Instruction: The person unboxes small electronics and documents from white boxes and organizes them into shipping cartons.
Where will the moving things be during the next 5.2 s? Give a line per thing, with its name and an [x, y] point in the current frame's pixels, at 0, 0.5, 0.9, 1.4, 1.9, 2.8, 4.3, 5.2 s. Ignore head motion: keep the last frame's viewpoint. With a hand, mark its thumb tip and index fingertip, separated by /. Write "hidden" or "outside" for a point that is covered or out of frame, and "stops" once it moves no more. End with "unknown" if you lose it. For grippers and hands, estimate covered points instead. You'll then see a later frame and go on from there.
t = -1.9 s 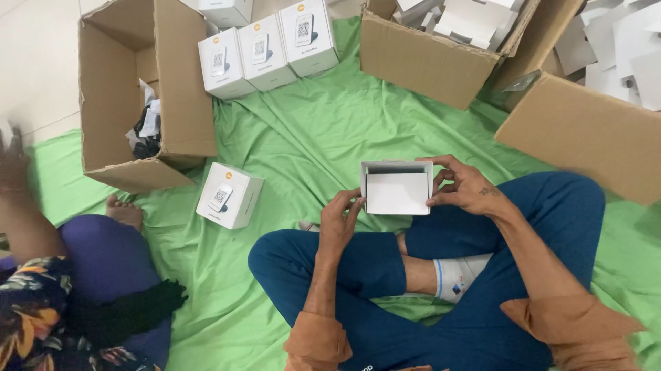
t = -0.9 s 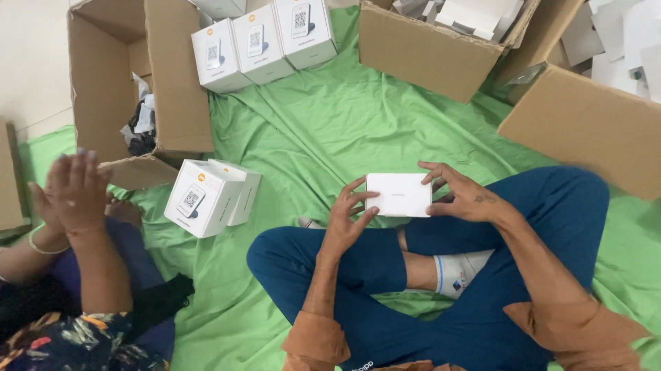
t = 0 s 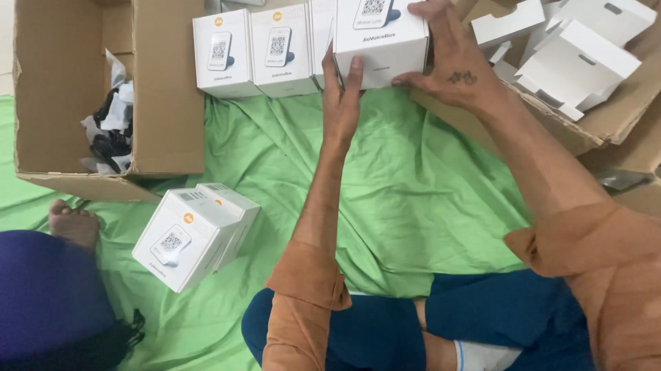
white product box: [380, 36] [342, 51] [346, 46] [375, 21] stops
white product box: [184, 239] [184, 239] [184, 239] [184, 239] [334, 233] [459, 306] [547, 353] [474, 288]
flat white cardboard insert: hidden hidden hidden hidden hidden hidden [636, 259] outside
folded white cardboard tray: hidden hidden hidden hidden hidden hidden [550, 351] [486, 299]
left hand: [355, 60]/[335, 38] [318, 53]/[298, 35] [313, 84]/[303, 46] [160, 259]/[134, 252] [324, 279]/[278, 253] [483, 352]/[472, 315] [645, 302]/[658, 268] [450, 309]/[453, 288]
right hand: [397, 84]/[415, 8] [364, 60]/[376, 26] [369, 68]/[369, 30] [257, 234]/[260, 196] [372, 235]/[375, 203] [489, 331]/[487, 272] outside [482, 308]/[480, 284]

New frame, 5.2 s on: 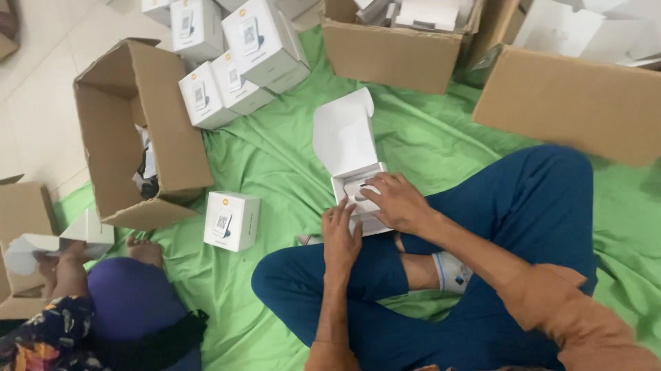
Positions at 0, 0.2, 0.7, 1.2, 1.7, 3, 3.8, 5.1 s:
folded white cardboard tray: [362, 196] [357, 196] [383, 88] [417, 8] [438, 18] stops
white paper leaflets: hidden hidden [357, 187] [357, 187] [358, 193] [364, 212] [579, 204] hidden
left hand: [358, 221]/[352, 202] [349, 219]/[339, 203] [366, 105]/[365, 89] [389, 32]/[386, 5] [357, 228]/[359, 215] [366, 211]/[365, 201] [555, 206]/[555, 198] [376, 225]/[377, 216]
right hand: [376, 210]/[365, 190] [366, 205]/[358, 196] [408, 111]/[393, 94] [414, 67]/[420, 21] [362, 203]/[353, 178] [374, 232]/[376, 181] [580, 228]/[592, 208] unknown

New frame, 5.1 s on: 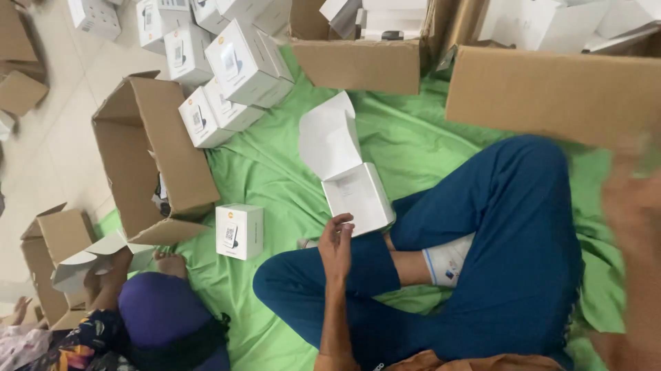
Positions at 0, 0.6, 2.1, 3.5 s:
white product box: [354, 194] [338, 182] [334, 173] [348, 196]
left hand: [353, 220]/[355, 211] [356, 183]/[353, 176] [309, 176]/[304, 162] [313, 204]/[312, 183]

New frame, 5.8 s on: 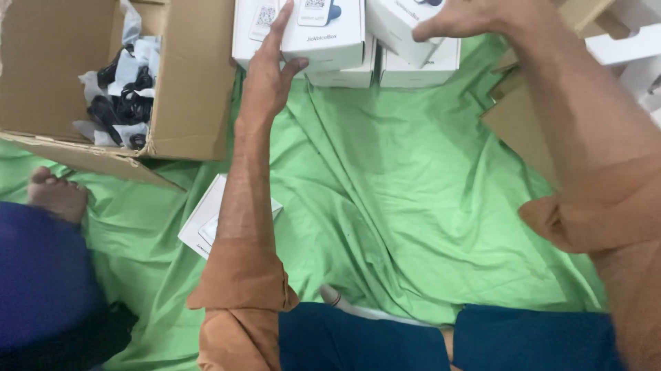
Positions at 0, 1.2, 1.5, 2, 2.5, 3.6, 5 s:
white product box: [410, 23] [473, 30] stops
white product box: [322, 29] [379, 28] stops
white product box: hidden [195, 273] [340, 280] [539, 337] outside outside [536, 314]
flat white cardboard insert: hidden hidden hidden hidden [486, 305] [476, 280] outside
left hand: [310, 62]/[290, 4] [183, 286]/[173, 266] [317, 228]/[297, 204] [483, 325]/[467, 303] outside/[581, 317] [501, 347]/[494, 315] [501, 314]/[513, 289]
right hand: [420, 32]/[443, 2] [242, 228]/[271, 186] [384, 214]/[379, 192] [553, 257]/[540, 239] [519, 320]/[526, 253] [494, 303]/[501, 254] [548, 342]/[567, 318]

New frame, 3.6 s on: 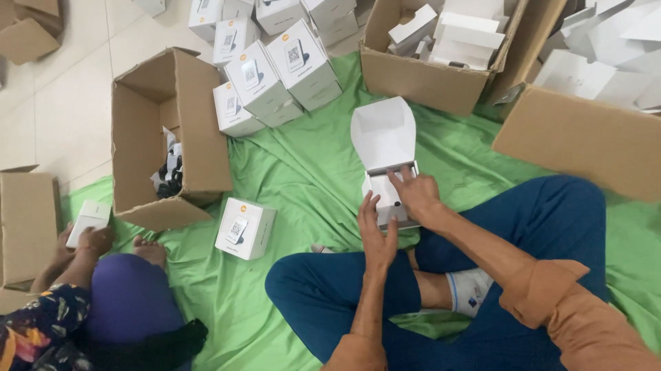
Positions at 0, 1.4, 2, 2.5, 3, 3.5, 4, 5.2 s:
white product box: [391, 189] [401, 186] [400, 178] [400, 178] [396, 188] stops
flat white cardboard insert: [390, 198] [627, 64] stops
folded white cardboard tray: hidden [412, 188] [393, 135] [456, 10] [471, 25] stops
white paper leaflets: hidden hidden [402, 183] [402, 183] [396, 186] [397, 187] [398, 191] [453, 204]
left hand: [393, 217]/[377, 196] [403, 206]/[397, 183] [376, 160]/[353, 150] [409, 55]/[414, 27] [400, 200]/[380, 178] [396, 199]/[377, 179] [399, 204]/[375, 184] [454, 206]/[442, 200]
right hand: [408, 208]/[391, 170] [414, 198]/[409, 174] [415, 144]/[411, 114] [468, 37]/[477, 8] [392, 185]/[398, 173] [392, 183]/[404, 174] [395, 187]/[406, 175] [457, 199]/[466, 184]

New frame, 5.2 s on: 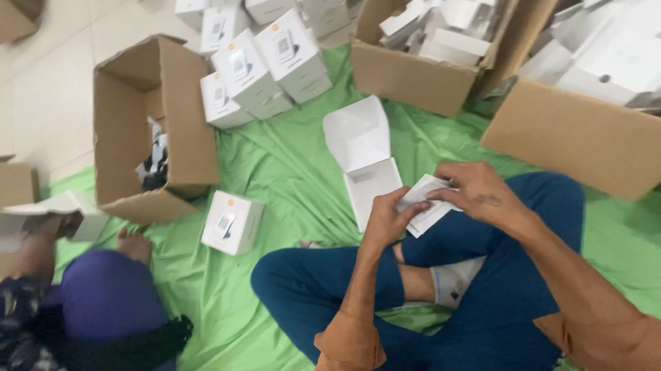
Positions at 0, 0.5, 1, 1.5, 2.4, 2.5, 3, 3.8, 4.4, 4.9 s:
white product box: [372, 188] [372, 188] [372, 188] [372, 188] [370, 206] [371, 209] [368, 202] [368, 207] [369, 209] [350, 200]
white paper leaflets: [427, 203] outside outside hidden hidden hidden hidden hidden hidden hidden
left hand: [428, 205]/[418, 200] outside outside [348, 179]/[343, 173] [344, 207]/[338, 177] [348, 208]/[342, 182] [340, 207]/[340, 194] [350, 218]/[339, 194] [346, 232]/[341, 206] [344, 218]/[323, 199]
right hand: [431, 197]/[438, 183] outside outside [438, 144]/[437, 134] [397, 216]/[379, 170] [396, 215]/[379, 174] [398, 211]/[387, 179] [402, 220]/[389, 184] [409, 229]/[391, 191] [361, 210]/[369, 166]

